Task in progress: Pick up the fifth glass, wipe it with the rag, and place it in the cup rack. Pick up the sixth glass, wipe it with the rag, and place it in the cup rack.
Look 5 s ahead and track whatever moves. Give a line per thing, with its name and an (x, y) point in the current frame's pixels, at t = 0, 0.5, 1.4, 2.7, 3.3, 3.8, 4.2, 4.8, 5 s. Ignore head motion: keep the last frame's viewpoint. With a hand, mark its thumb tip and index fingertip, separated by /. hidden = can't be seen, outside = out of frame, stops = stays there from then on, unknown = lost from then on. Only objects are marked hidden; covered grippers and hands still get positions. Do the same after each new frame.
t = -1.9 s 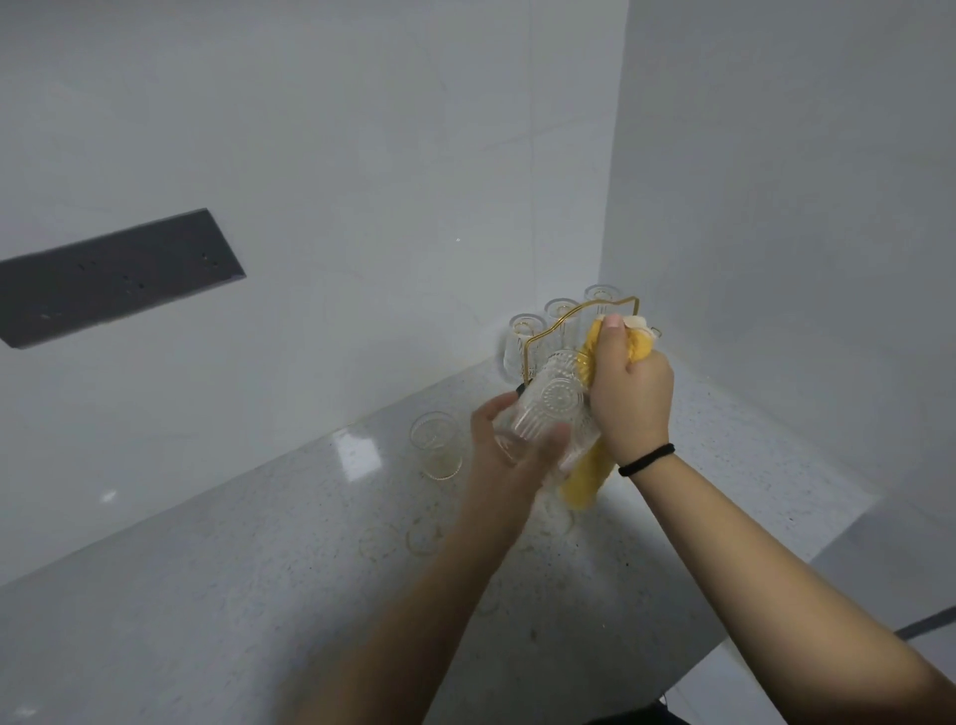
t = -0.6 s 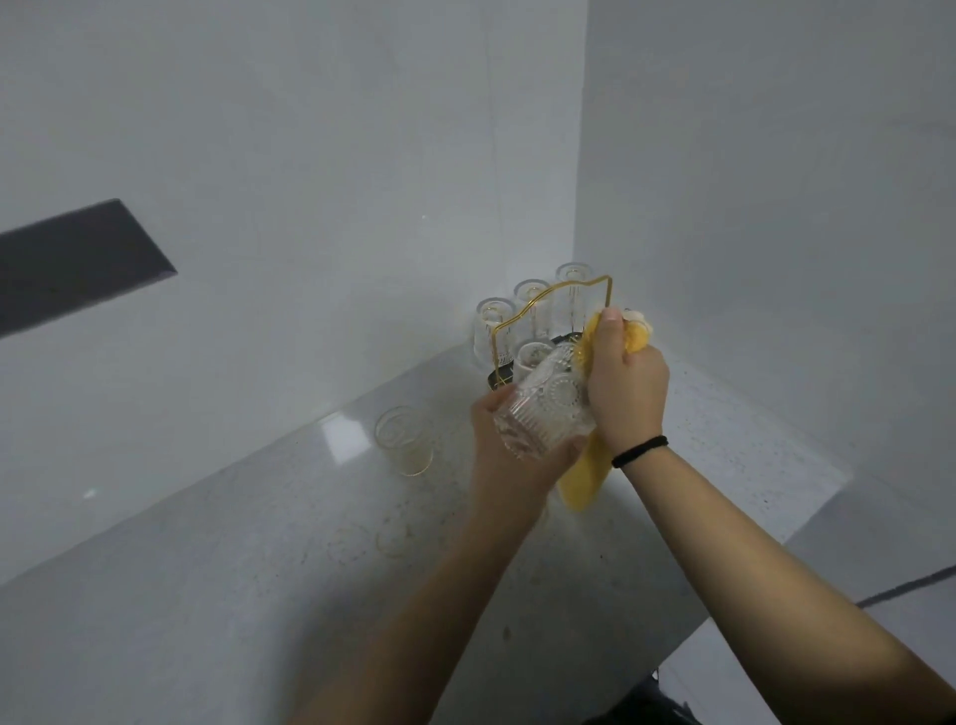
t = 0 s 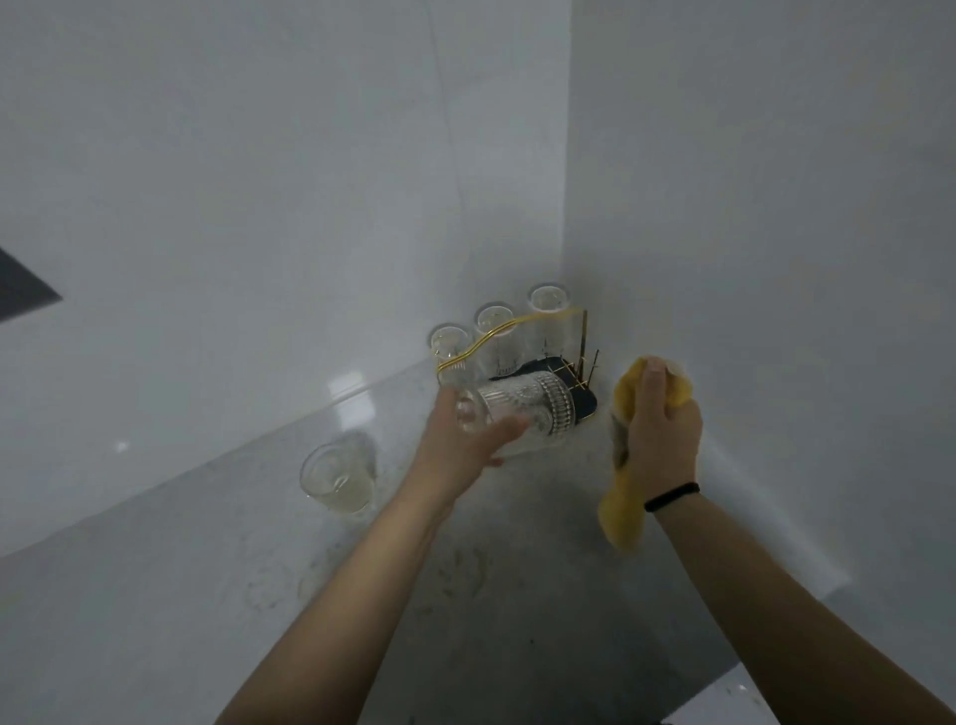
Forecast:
clear ribbed glass: (523, 408) (550, 379) (547, 396) stops
clear ribbed glass: (338, 478) (338, 478) (338, 478) (341, 482) (333, 524) (334, 575) (333, 579) (322, 615) (307, 559)
yellow rag: (630, 426) (629, 400) (622, 392) (419, 506) (378, 573) (355, 660) (369, 671) (387, 681) (325, 664)
left hand: (525, 413)/(485, 391) (575, 378)/(539, 331) (566, 387)/(535, 346) (358, 482)/(318, 451) (320, 481)/(365, 462) (316, 522)/(366, 514) (276, 510)/(357, 505) (326, 604)/(369, 543) (305, 532)/(356, 510)
right hand: (652, 358)/(635, 412) (643, 340)/(635, 381) (641, 331)/(634, 373) (422, 434)/(438, 447) (361, 444)/(354, 438) (402, 483)/(329, 521) (407, 506)/(333, 514) (400, 493)/(343, 506) (326, 585)/(308, 517)

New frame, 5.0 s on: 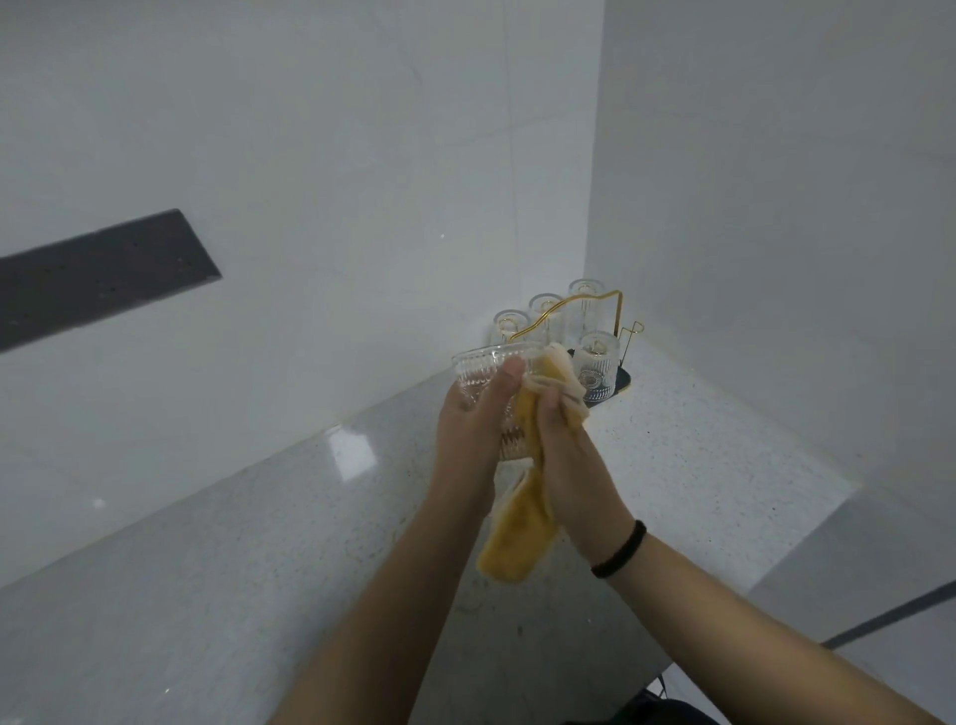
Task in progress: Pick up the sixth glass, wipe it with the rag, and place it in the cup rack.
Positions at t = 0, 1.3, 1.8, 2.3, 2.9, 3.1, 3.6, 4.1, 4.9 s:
clear ribbed glass: (500, 401) (503, 402) (511, 408) (507, 411) (517, 419) (510, 407) (511, 447) (504, 498) (522, 456)
yellow rag: (533, 456) (542, 457) (562, 391) (546, 467) (550, 481) (542, 440) (562, 364) (547, 455) (571, 464)
left hand: (522, 357)/(526, 373) (509, 354)/(521, 365) (522, 363)/(528, 368) (523, 369)/(535, 369) (521, 370)/(536, 372) (502, 361)/(539, 372) (528, 430)/(533, 411) (533, 488)/(550, 461) (522, 472)/(512, 416)
right hand: (547, 382)/(501, 370) (546, 373)/(503, 381) (547, 366)/(517, 356) (550, 352)/(506, 363) (555, 349)/(510, 376) (549, 370)/(523, 356) (597, 287)/(531, 301) (526, 433)/(501, 471) (538, 423)/(495, 442)

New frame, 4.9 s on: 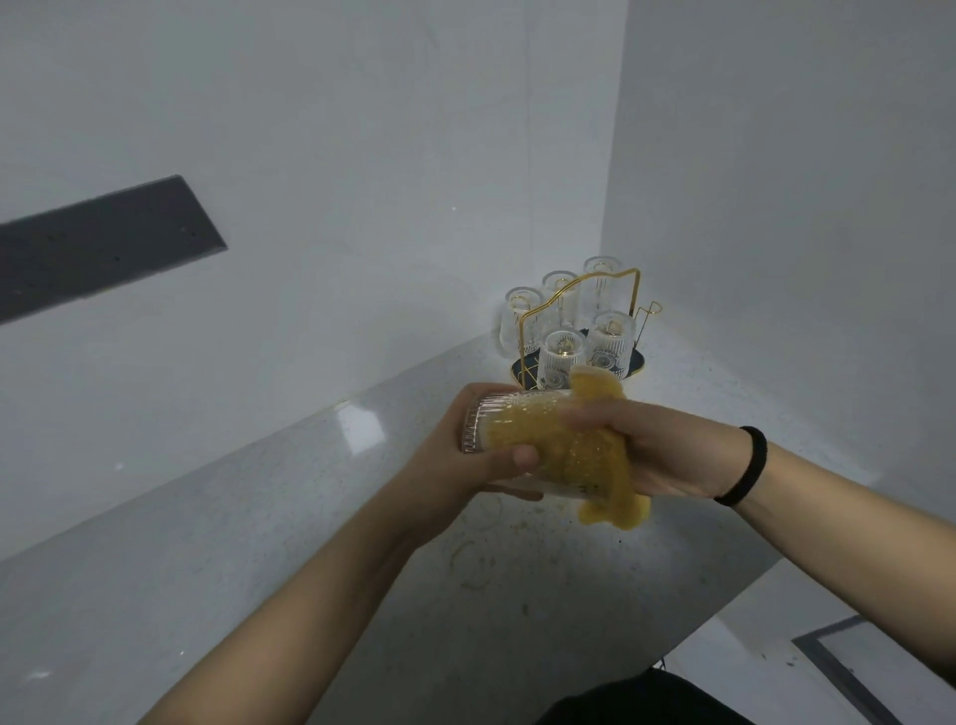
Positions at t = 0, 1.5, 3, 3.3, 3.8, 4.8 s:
clear ribbed glass: (535, 442) (535, 450) (543, 440) (536, 439) (529, 449) (495, 400)
yellow rag: (586, 451) (573, 431) (599, 460) (593, 382) (609, 364) (576, 389)
left hand: (534, 458)/(524, 399) (530, 417)/(542, 421) (551, 449)/(557, 412) (529, 409)/(554, 428) (542, 430)/(563, 420) (496, 355)/(542, 364)
right hand: (553, 409)/(506, 427) (536, 501)/(503, 470) (555, 507)/(512, 472) (556, 487)/(539, 467) (556, 377)/(565, 368) (558, 341)/(547, 339)

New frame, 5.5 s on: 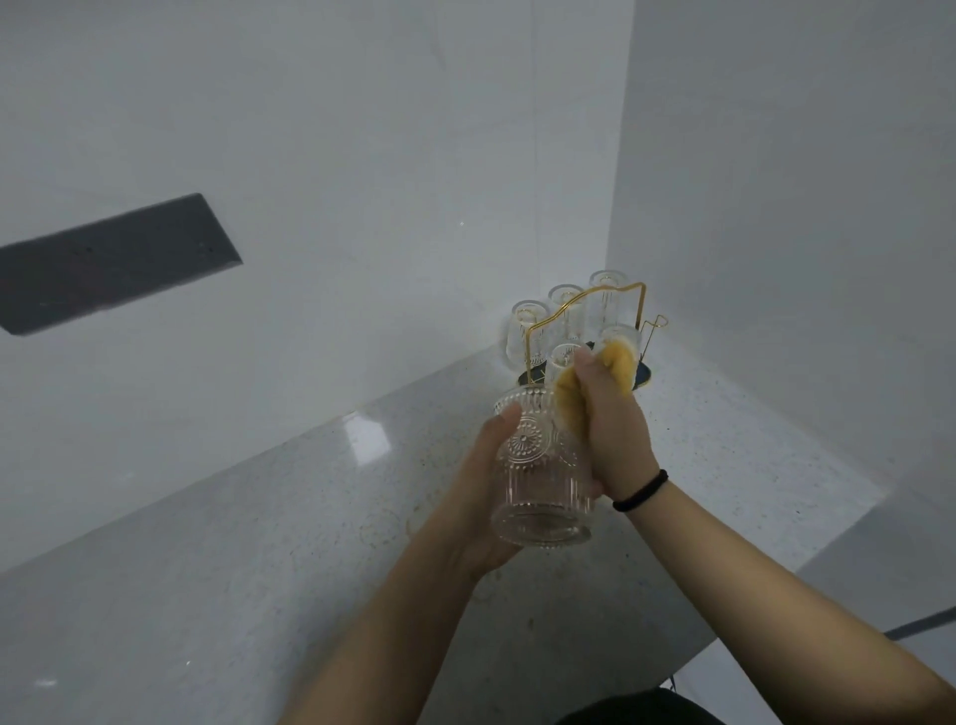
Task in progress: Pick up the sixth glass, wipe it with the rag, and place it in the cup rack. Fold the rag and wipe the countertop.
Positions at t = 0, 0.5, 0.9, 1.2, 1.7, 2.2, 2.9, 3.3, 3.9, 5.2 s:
clear ribbed glass: (541, 466) (562, 426) (563, 415) (563, 404) (577, 395) (575, 397) (673, 317) (673, 307) (655, 330) (657, 335)
yellow rag: (589, 386) (622, 371) (630, 377) (626, 394) (637, 385) (641, 385) (737, 378) (758, 353) (746, 361) (436, 446)
left hand: (523, 401)/(583, 414) (552, 412)/(605, 437) (531, 399)/(599, 424) (582, 419)/(547, 390) (565, 390)/(587, 381) (554, 385)/(576, 385) (689, 314)/(638, 288) (695, 305)/(661, 274) (684, 334)/(648, 306) (398, 404)/(395, 385)
right hand: (573, 350)/(560, 390) (624, 327)/(618, 365) (631, 324)/(629, 368) (625, 311)/(626, 362) (653, 305)/(642, 359) (655, 307)/(648, 357) (758, 310)/(744, 345) (766, 299)/(751, 315) (758, 303)/(737, 315) (463, 379)/(449, 366)

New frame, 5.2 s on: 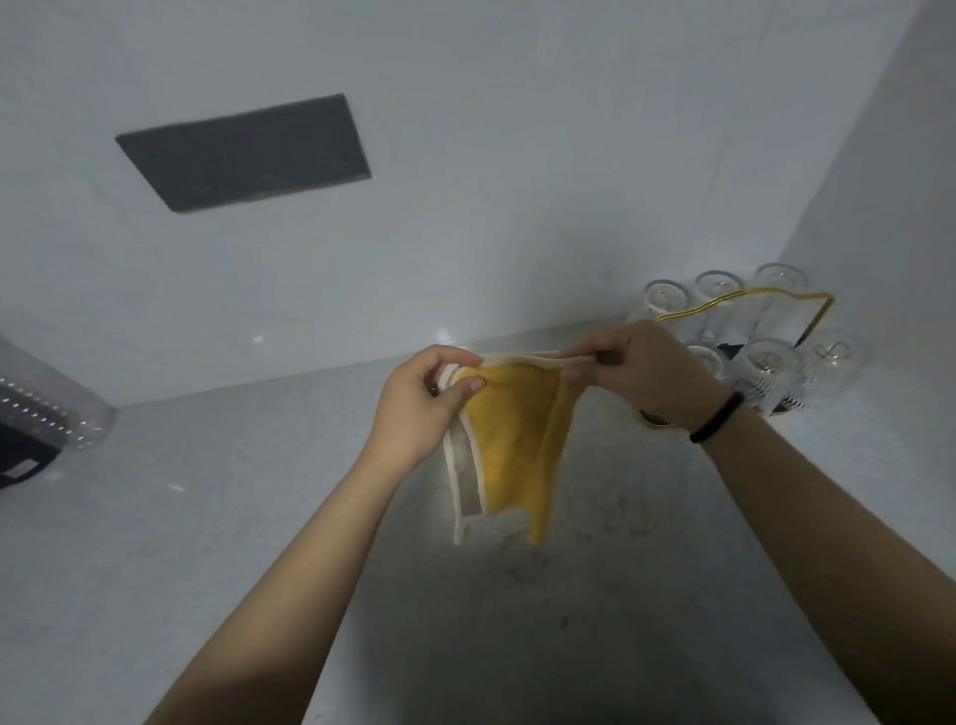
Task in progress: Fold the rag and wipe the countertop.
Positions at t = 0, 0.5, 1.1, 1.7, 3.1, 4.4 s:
yellow rag: (511, 438) (433, 426) (434, 502) (444, 530) (447, 528) (563, 562)
left hand: (484, 379)/(485, 361) (388, 400)/(382, 387) (394, 424)/(398, 410) (411, 547)/(414, 544) (419, 573)/(418, 568) (562, 598)/(556, 549)
right hand: (561, 373)/(549, 355) (475, 376)/(483, 360) (459, 401)/(463, 390) (475, 546)/(483, 539) (478, 569)/(481, 563) (571, 568)/(574, 539)

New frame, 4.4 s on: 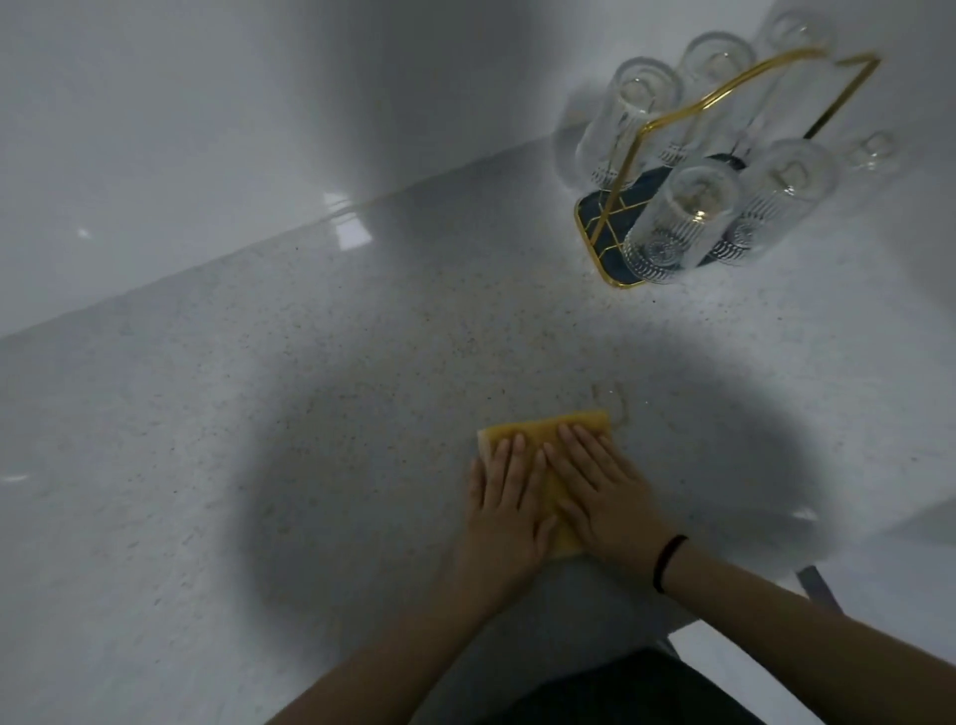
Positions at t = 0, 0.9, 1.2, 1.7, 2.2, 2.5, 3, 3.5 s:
yellow rag: (545, 475) (590, 481) (605, 429) (612, 376) (592, 421) (596, 424) (484, 293) (426, 211)
left hand: (551, 514)/(533, 458) (588, 512)/(579, 447) (579, 401)/(578, 377) (583, 337)/(563, 342) (562, 401)/(539, 391) (582, 461)/(592, 407) (467, 319)/(471, 272) (415, 237)/(415, 198)
right hand: (558, 486)/(553, 445) (598, 493)/(608, 435) (628, 404)/(612, 368) (661, 345)/(673, 340) (634, 398)/(635, 370) (615, 436)/(609, 385) (505, 295)/(491, 254) (449, 208)/(431, 173)

